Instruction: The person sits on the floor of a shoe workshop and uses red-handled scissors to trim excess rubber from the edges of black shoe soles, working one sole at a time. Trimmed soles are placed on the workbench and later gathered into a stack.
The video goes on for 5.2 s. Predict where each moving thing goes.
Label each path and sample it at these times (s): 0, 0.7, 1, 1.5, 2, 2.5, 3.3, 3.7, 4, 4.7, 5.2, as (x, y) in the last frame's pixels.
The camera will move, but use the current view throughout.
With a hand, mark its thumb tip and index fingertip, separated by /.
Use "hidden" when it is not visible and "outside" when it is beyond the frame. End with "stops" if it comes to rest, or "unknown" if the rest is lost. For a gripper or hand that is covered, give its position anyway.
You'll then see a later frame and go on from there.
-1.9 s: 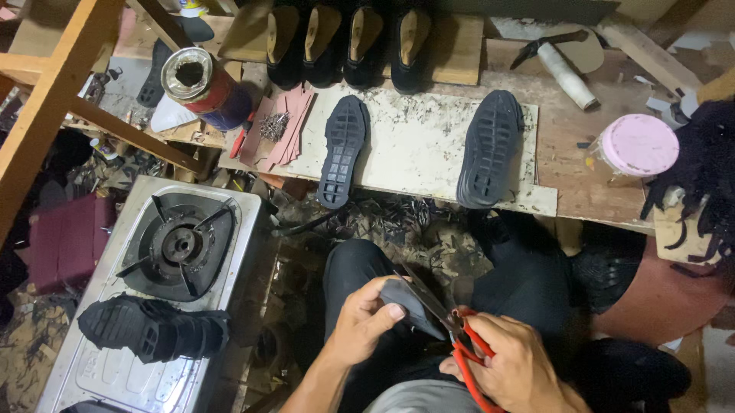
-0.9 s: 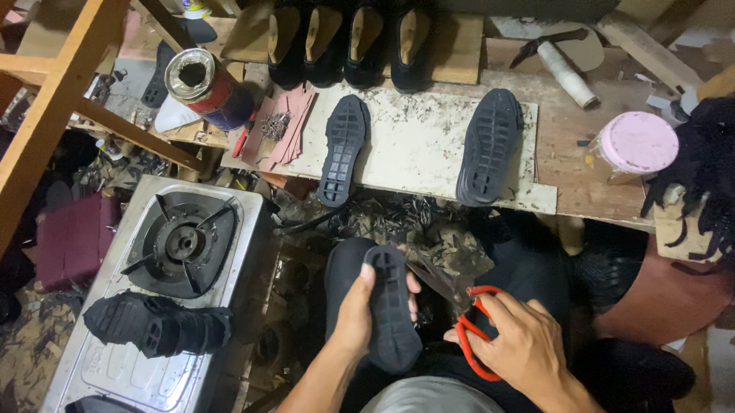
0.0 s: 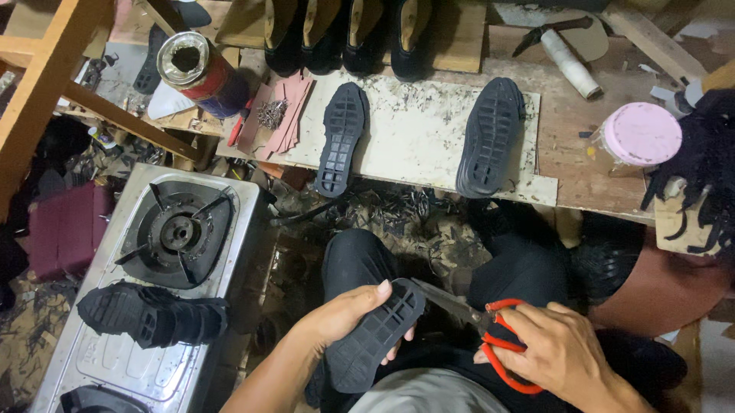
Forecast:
red-handled scissors: (480, 321) (489, 338) (505, 318) (486, 311) (484, 303) (487, 300) (476, 303) (459, 309) (453, 311) (451, 316) (452, 318)
black rubber shoe sole: (374, 335) (365, 360) (392, 294) (495, 131) (496, 126) (493, 133) stops
black rubber shoe sole: (341, 138) (341, 138) (341, 138) (341, 138) (341, 138) (346, 125) (399, 235) (401, 269) (404, 277) (401, 281) (402, 287)
left hand: (384, 280)/(405, 324) (395, 319)/(403, 363) (392, 277)/(410, 247) (493, 174)/(466, 150) (507, 177)/(480, 168) (356, 162)/(331, 153) (394, 244)/(398, 223) (387, 261)/(389, 241) (397, 273)/(400, 254) (396, 277)/(399, 256) (396, 288)/(399, 270)
right hand: (487, 365)/(498, 319) (509, 368)/(510, 353) (506, 345)/(513, 324) (476, 321)/(495, 302) (473, 309)/(493, 290) (471, 312)/(493, 291) (462, 315)/(471, 309) (445, 331)/(468, 302) (441, 339)/(460, 307) (441, 340)/(452, 305) (438, 351)/(457, 314)

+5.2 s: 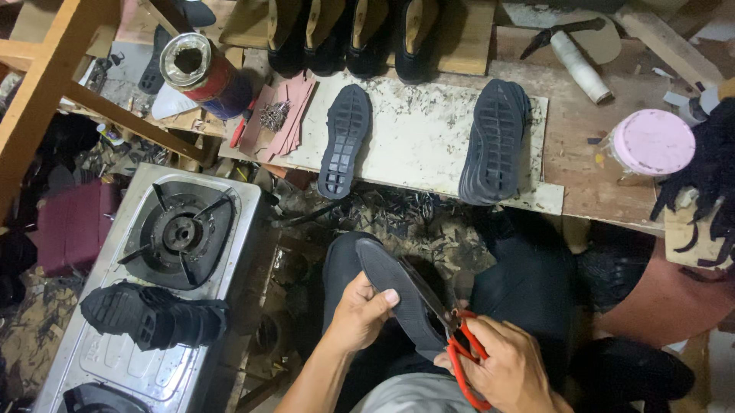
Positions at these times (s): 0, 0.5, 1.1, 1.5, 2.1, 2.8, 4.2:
red-handled scissors: (452, 328) (456, 334) (453, 332) (450, 325) (453, 333) (461, 333) (481, 359)
black rubber shoe sole: (402, 295) (404, 299) (406, 304) (408, 307) (405, 308) (405, 314) (396, 336)
left hand: (396, 296)/(400, 277) (382, 285)/(393, 268) (387, 291)/(397, 279) (390, 293)/(401, 283) (392, 296)/(403, 286) (397, 305)/(406, 299) (392, 338)/(393, 324)
right hand: (437, 362)/(458, 324) (445, 361)/(465, 339) (440, 363)/(462, 341) (437, 361)/(456, 315) (445, 363)/(463, 335) (451, 371)/(466, 331) (486, 408)/(500, 370)

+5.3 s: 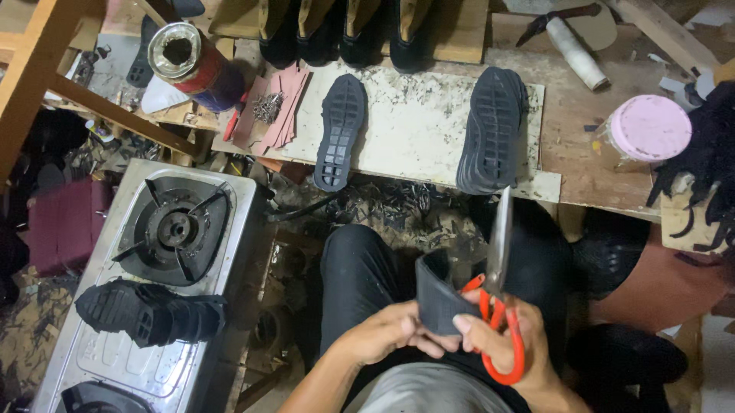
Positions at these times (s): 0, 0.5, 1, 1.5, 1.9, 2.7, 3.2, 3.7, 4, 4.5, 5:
red-handled scissors: (495, 289) (465, 322) (465, 331) (458, 332) (461, 336) (463, 341) (456, 340) (452, 339) (450, 339) (447, 342) (452, 351)
black rubber shoe sole: (440, 297) (364, 252) (364, 259) (372, 269) (368, 269) (377, 278) (372, 286) (382, 299) (372, 297) (394, 313) (402, 303)
left hand: (417, 320)/(446, 317) (374, 271)/(369, 248) (373, 282)/(369, 254) (384, 291)/(380, 263) (382, 293)/(380, 266) (368, 286)/(376, 265) (374, 288)/(373, 265) (387, 302)/(385, 279) (369, 285)/(366, 264) (397, 305)/(398, 285) (372, 275)/(383, 256)
right hand: (462, 324)/(466, 300) (455, 360)/(467, 310) (449, 362)/(471, 340) (447, 371)/(460, 324) (454, 376)/(464, 328) (454, 381)/(465, 337) (449, 368)/(459, 341) (446, 371)/(464, 348) (440, 375)/(451, 340) (434, 357)/(450, 352) (440, 364)/(458, 352)

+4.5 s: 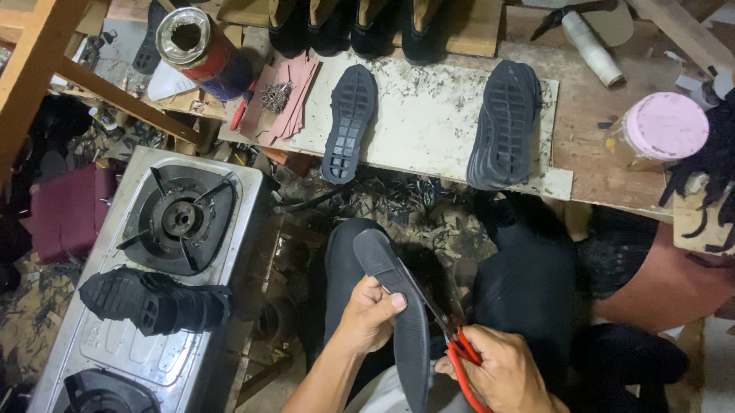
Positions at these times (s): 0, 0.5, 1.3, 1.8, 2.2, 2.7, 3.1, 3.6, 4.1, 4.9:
red-handled scissors: (452, 337) (458, 347) (460, 324) (482, 317) (461, 301) (456, 300) (472, 316) (480, 322) (481, 320) (461, 327)
black rubber shoe sole: (400, 307) (409, 297) (396, 291) (386, 282) (383, 289) (402, 320) (378, 331) (376, 337) (373, 337) (397, 286)
left hand: (404, 299)/(404, 279) (379, 269)/(390, 250) (390, 299)/(397, 275) (402, 314)/(388, 242) (354, 251)/(398, 243) (384, 269)/(424, 295) (386, 277)/(408, 320) (388, 282)/(412, 321) (388, 279)/(414, 315) (388, 277)/(413, 260)
right hand: (440, 353)/(455, 348) (445, 359)/(464, 348) (446, 364)/(464, 319) (477, 343)/(488, 328) (452, 331)/(476, 299) (449, 324)/(472, 293) (471, 354)/(486, 309) (487, 361)/(492, 326) (484, 356)/(495, 312) (436, 344)/(456, 339)

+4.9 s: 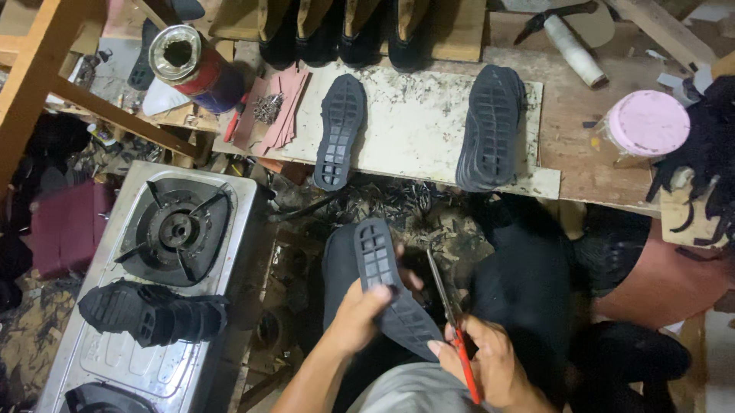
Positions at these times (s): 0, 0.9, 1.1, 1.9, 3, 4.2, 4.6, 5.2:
red-handled scissors: (456, 328) (453, 329) (453, 325) (486, 313) (541, 306) (540, 295) (539, 288) (512, 287)
black rubber shoe sole: (392, 289) (380, 286) (377, 281) (417, 285) (502, 112) (497, 124) stops
black rubber shoe sole: (340, 131) (340, 131) (340, 131) (340, 131) (340, 131) (345, 119) (347, 108) (425, 258)
left hand: (381, 280)/(406, 263) (380, 276)/(387, 261) (377, 273)/(384, 257) (411, 284)/(424, 263) (492, 171)/(474, 131) (363, 158)/(343, 130) (357, 145)/(334, 120) (431, 288)/(432, 280)
right hand: (431, 346)/(452, 340) (445, 353)/(461, 336) (446, 358)/(460, 319) (462, 340)/(474, 318) (506, 300)/(505, 301) (509, 300)/(500, 280) (505, 291)/(503, 274) (477, 295)/(485, 274)

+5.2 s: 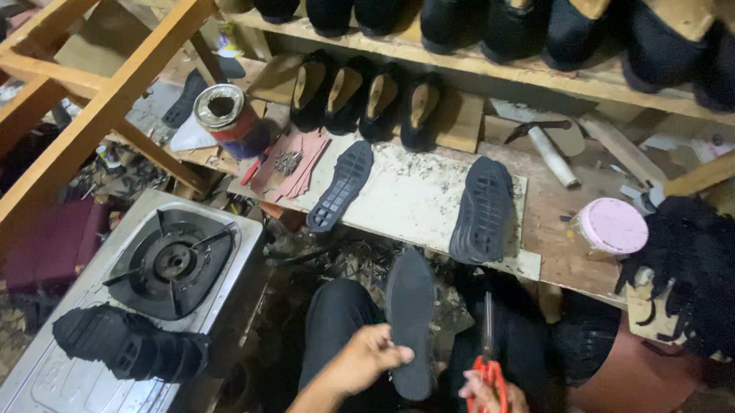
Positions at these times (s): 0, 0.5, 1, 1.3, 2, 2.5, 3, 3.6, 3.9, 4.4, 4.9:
red-handled scissors: (488, 363) (445, 364) (431, 366) (427, 367) (435, 372) (448, 380) (447, 384) (468, 403) (459, 411) (475, 405) (474, 348)
black rubber shoe sole: (410, 322) (388, 315) (392, 336) (389, 337) (387, 349) (376, 348) (379, 348) (372, 368) (375, 378) (380, 380) (430, 352)
left hand: (412, 353)/(414, 345) (374, 304)/(377, 280) (386, 329)/(391, 311) (380, 333)/(388, 309) (375, 335)/(383, 326) (365, 337)/(377, 328) (371, 344)/(382, 336) (366, 368)/(373, 360) (372, 381)/(378, 369) (376, 386)/(383, 373) (395, 380)/(425, 385)
right hand: (455, 367)/(463, 346) (427, 387)/(440, 371) (425, 387)/(433, 343) (420, 393)/(430, 351) (424, 406)/(436, 359) outside/(450, 384) outside/(447, 368) outside outside outside (442, 368)/(448, 368)

